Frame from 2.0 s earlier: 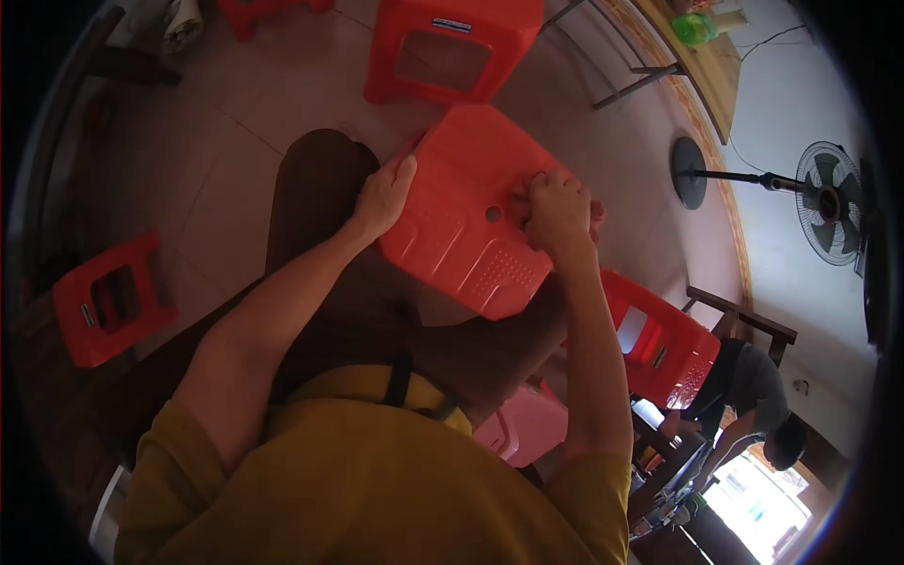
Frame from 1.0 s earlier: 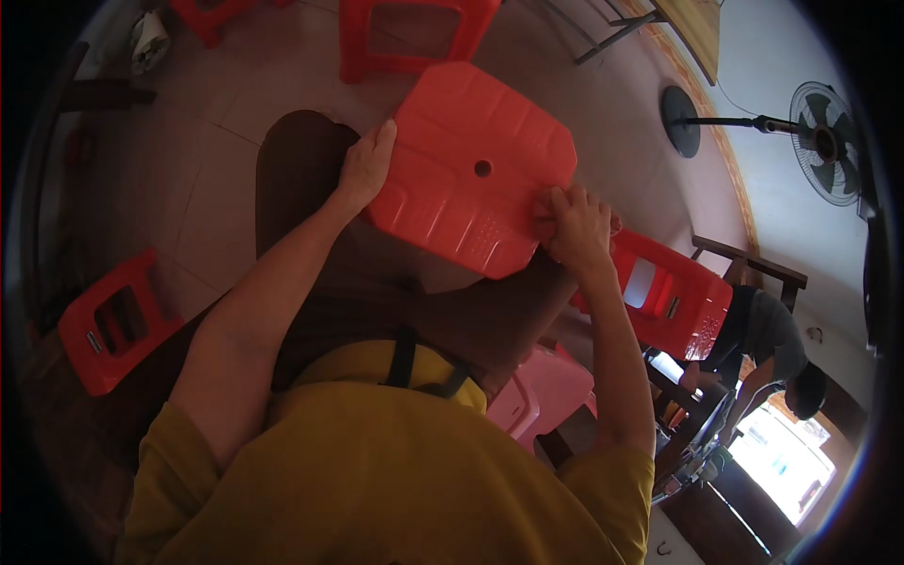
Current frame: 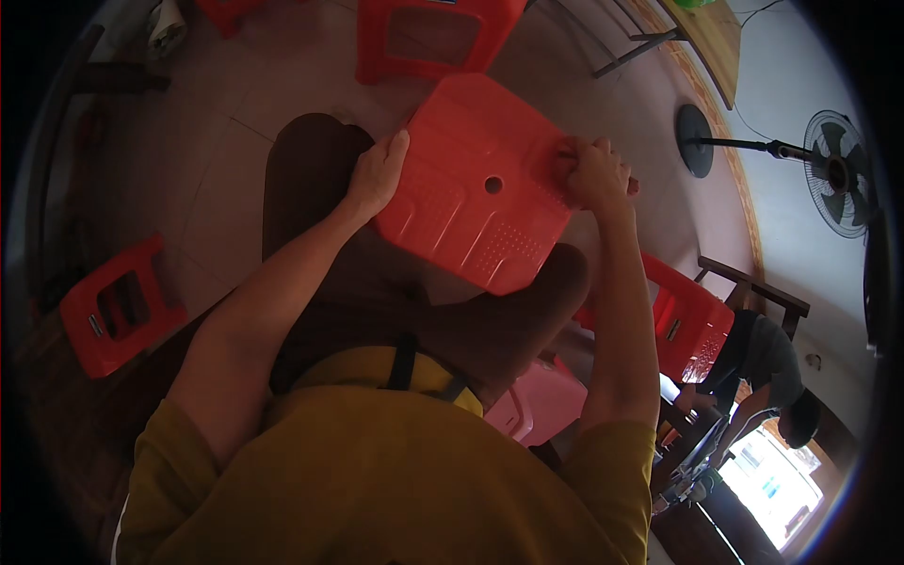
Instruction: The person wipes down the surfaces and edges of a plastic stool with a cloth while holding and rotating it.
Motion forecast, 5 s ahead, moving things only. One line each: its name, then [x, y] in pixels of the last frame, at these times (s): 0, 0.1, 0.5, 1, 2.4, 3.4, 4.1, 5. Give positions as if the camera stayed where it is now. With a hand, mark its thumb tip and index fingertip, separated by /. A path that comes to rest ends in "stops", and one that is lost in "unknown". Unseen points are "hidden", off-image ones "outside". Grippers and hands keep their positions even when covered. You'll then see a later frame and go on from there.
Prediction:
reddish cloth: [579, 168] [579, 171] [573, 194] [592, 217] [572, 237] [475, 237] [473, 161] [514, 104]
right hand: [573, 171]/[575, 145] [572, 175]/[573, 147] [570, 208]/[562, 166] [586, 227]/[580, 188] [565, 249]/[572, 214] [457, 257]/[461, 198] [464, 174]/[457, 118] [504, 112]/[494, 89]

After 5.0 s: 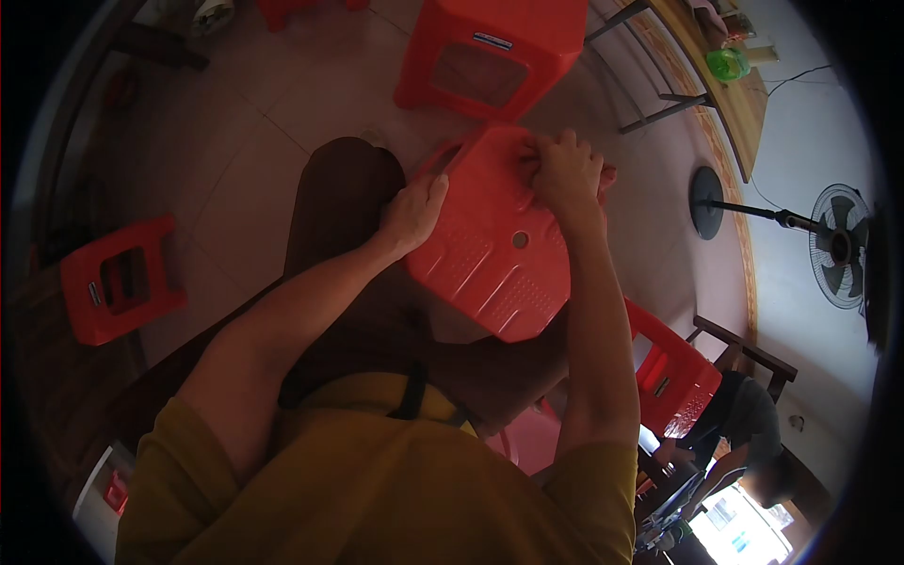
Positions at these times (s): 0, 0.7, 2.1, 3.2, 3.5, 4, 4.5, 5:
reddish cloth: [551, 165] [539, 147] [474, 264] [594, 243] [595, 238] [592, 263] [618, 288] [608, 239]
right hand: [540, 171]/[534, 147] [518, 139]/[526, 128] [459, 274]/[455, 249] [592, 244]/[603, 208] [593, 235]/[596, 208] [584, 267]/[577, 244] [614, 299]/[610, 272] [608, 238]/[603, 211]

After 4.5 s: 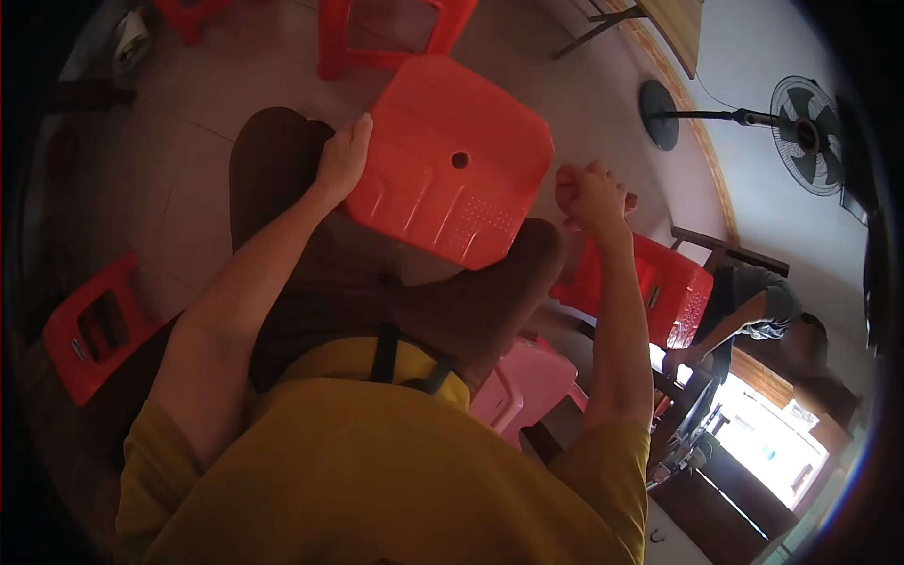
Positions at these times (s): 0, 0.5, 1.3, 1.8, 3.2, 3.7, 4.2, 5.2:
reddish cloth: [581, 192] [557, 145] [555, 170] [543, 193] [456, 157] [497, 115] [459, 163] [481, 100]
right hand: [578, 204]/[568, 178] [557, 144]/[545, 119] [553, 176]/[542, 159] [552, 193]/[542, 183] [459, 175]/[450, 123] [491, 116]/[498, 86] [455, 169]/[452, 139] [475, 122]/[483, 70]

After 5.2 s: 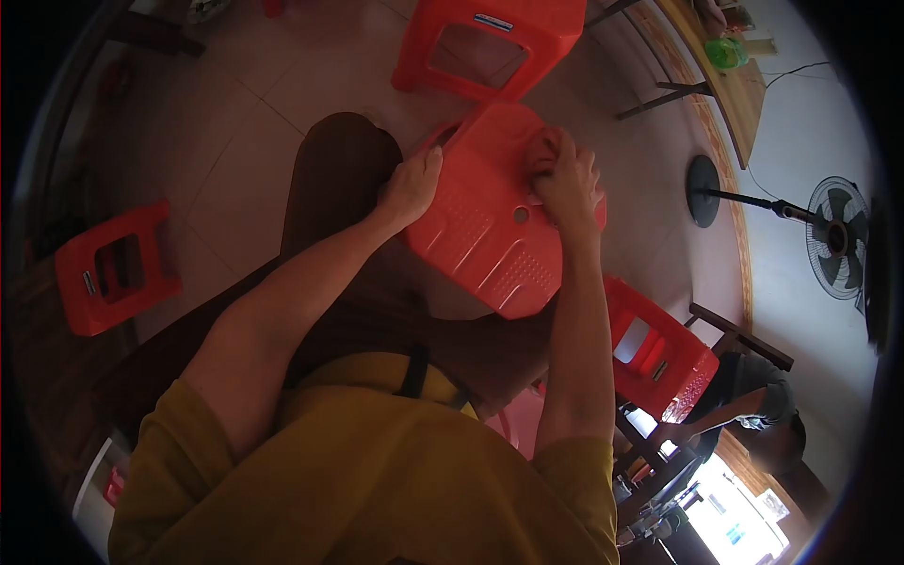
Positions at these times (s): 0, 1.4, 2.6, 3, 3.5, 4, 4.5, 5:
reddish cloth: [552, 161] [524, 255] [595, 213] [594, 236] [613, 246] [608, 221] [600, 247] [591, 252]
right hand: [541, 181]/[560, 132] [495, 279]/[525, 228] [594, 220]/[595, 194] [589, 249]/[584, 219] [605, 254]/[603, 228] [605, 238]/[598, 201] [597, 256]/[594, 224] [589, 254]/[586, 232]

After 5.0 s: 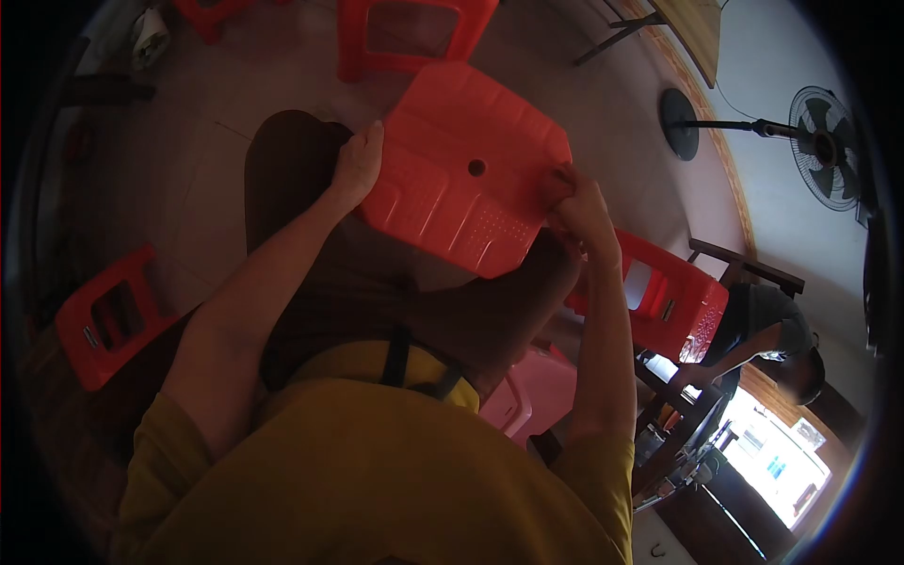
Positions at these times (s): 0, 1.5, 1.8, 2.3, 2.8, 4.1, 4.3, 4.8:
reddish cloth: [562, 194] [561, 191] [555, 206] [534, 247] [476, 258] [452, 249] [440, 262] [448, 240]
right hand: [559, 196]/[552, 175] [558, 210]/[544, 172] [554, 215]/[550, 183] [533, 260]/[530, 223] [469, 265]/[461, 222] [441, 247]/[442, 228] [439, 271]/[429, 237] [441, 248]/[447, 203]

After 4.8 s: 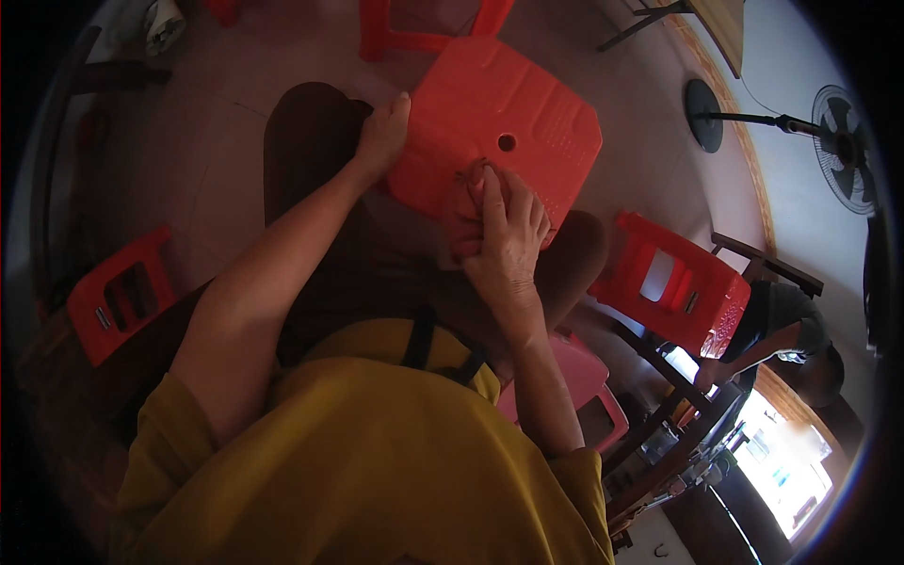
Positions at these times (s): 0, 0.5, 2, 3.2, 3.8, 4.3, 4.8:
reddish cloth: [477, 213] [539, 122] [522, 171] [465, 207] [499, 194] [539, 192] [522, 185]
left hand: [404, 91]/[406, 109] [398, 95]/[407, 116] [405, 89]/[409, 104] [383, 104]/[403, 110] [394, 117]/[412, 122] [396, 122]/[393, 113] [519, 222]/[521, 190]
right hand: [470, 222]/[477, 174] [532, 131]/[534, 86] [518, 182]/[512, 136] [471, 220]/[467, 171] [465, 224]/[512, 157] [525, 195]/[538, 161] [499, 203]/[536, 164]

